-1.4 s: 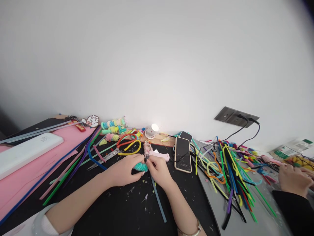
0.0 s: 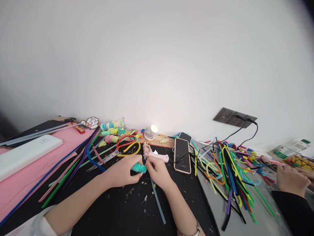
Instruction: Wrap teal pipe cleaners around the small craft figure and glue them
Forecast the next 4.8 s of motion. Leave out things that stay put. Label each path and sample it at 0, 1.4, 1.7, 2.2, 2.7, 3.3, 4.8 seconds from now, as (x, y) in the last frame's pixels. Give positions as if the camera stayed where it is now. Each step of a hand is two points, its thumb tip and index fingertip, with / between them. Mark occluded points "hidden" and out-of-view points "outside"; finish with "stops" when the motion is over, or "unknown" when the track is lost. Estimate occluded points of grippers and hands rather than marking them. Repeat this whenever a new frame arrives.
teal pipe-cleaner craft figure: (139, 168) (134, 152) (135, 153) (134, 154) (135, 155) (136, 155) (137, 158)
pink hot glue gun: (153, 155) (159, 153) (159, 153) (159, 154) (159, 154) (159, 154) (149, 154)
left hand: (139, 173)/(139, 169) (135, 156)/(137, 149) (135, 156)/(137, 150) (135, 157)/(137, 150) (135, 158)/(138, 151) (135, 159)/(138, 152) (138, 163)/(139, 157)
right hand: (146, 162)/(151, 168) (156, 157)/(159, 162) (156, 158)/(160, 162) (156, 159)/(160, 162) (156, 159)/(159, 162) (156, 157)/(158, 162) (148, 161)/(148, 164)

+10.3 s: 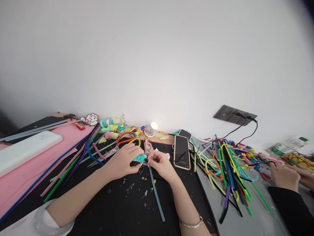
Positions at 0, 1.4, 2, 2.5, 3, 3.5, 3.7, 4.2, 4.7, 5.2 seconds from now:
left hand: (138, 160)/(142, 158) (138, 159)/(143, 156) (138, 160)/(142, 157) (139, 160)/(144, 157) (140, 162)/(145, 155) (140, 153)/(147, 153) (139, 151)/(144, 148) (141, 151)/(143, 152) (141, 152)/(144, 153) (141, 154)/(144, 154)
right hand: (142, 160)/(149, 162) (144, 160)/(150, 163) (143, 160)/(150, 163) (144, 161)/(151, 163) (144, 160)/(151, 162) (145, 160)/(151, 161) (144, 158)/(151, 161) (146, 155)/(152, 160) stops

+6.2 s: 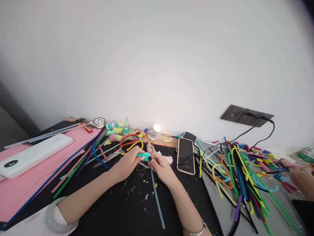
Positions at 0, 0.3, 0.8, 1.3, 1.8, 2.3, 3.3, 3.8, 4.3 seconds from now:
teal pipe-cleaner craft figure: (144, 157) (144, 156) (144, 156) (144, 156) (145, 157) (144, 155) (120, 131) hidden hidden
left hand: (141, 155)/(144, 156) (141, 153)/(144, 154) (142, 155)/(144, 156) (143, 154)/(144, 156) (142, 155)/(145, 157) (142, 153)/(144, 155) (120, 132)/(121, 133) unknown
right hand: (147, 158)/(153, 164) (148, 156)/(152, 162) (146, 157)/(153, 163) (146, 156)/(149, 164) (147, 158)/(153, 163) (149, 156)/(152, 162) (159, 150)/(159, 156) stops

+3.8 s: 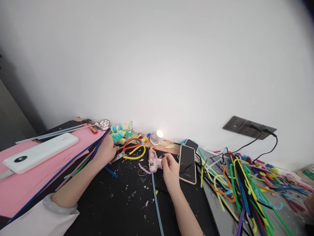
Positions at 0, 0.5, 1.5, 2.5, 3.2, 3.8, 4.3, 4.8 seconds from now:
teal pipe-cleaner craft figure: hidden hidden (135, 146) (126, 138) (140, 155) (134, 146) (138, 150) (138, 150)
pink hot glue gun: (154, 161) (154, 161) (154, 161) (154, 161) (155, 163) (156, 158) (160, 156) (159, 157)
mint green pipe cleaner: hidden hidden (156, 152) (134, 159) (138, 159) (136, 152) (137, 156) (137, 157)
right hand: (162, 155)/(161, 162) (162, 156)/(161, 162) (180, 151)/(174, 155) (155, 158)/(153, 148) (164, 173)/(159, 157) (161, 166)/(157, 156) (157, 163)/(157, 164) (157, 163)/(160, 167)

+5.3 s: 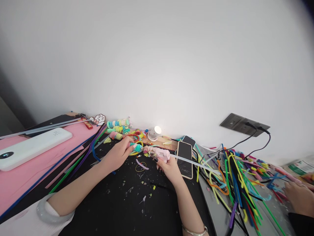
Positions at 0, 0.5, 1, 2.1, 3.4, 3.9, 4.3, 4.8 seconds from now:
teal pipe-cleaner craft figure: (137, 147) (136, 148) (137, 148) (136, 146) (139, 149) (137, 145) (141, 149) (132, 138)
pink hot glue gun: (158, 153) (159, 153) (160, 152) (153, 162) (153, 162) (156, 160) stops
mint green pipe cleaner: (135, 153) (134, 154) (135, 153) (133, 154) (130, 162) (129, 159) (134, 162) (129, 159)
left hand: (134, 144)/(133, 146) (134, 144)/(134, 146) (135, 145)/(134, 146) (133, 142)/(133, 145) (139, 143)/(138, 148) (134, 139)/(135, 145) (139, 144)/(139, 148) (130, 135)/(130, 139)
right hand: (155, 159)/(159, 163) (156, 158)/(158, 163) (156, 158)/(156, 159) (163, 168)/(157, 158) (164, 168)/(156, 158) (153, 164)/(146, 153) (136, 173)/(130, 174) (131, 178)/(138, 178)

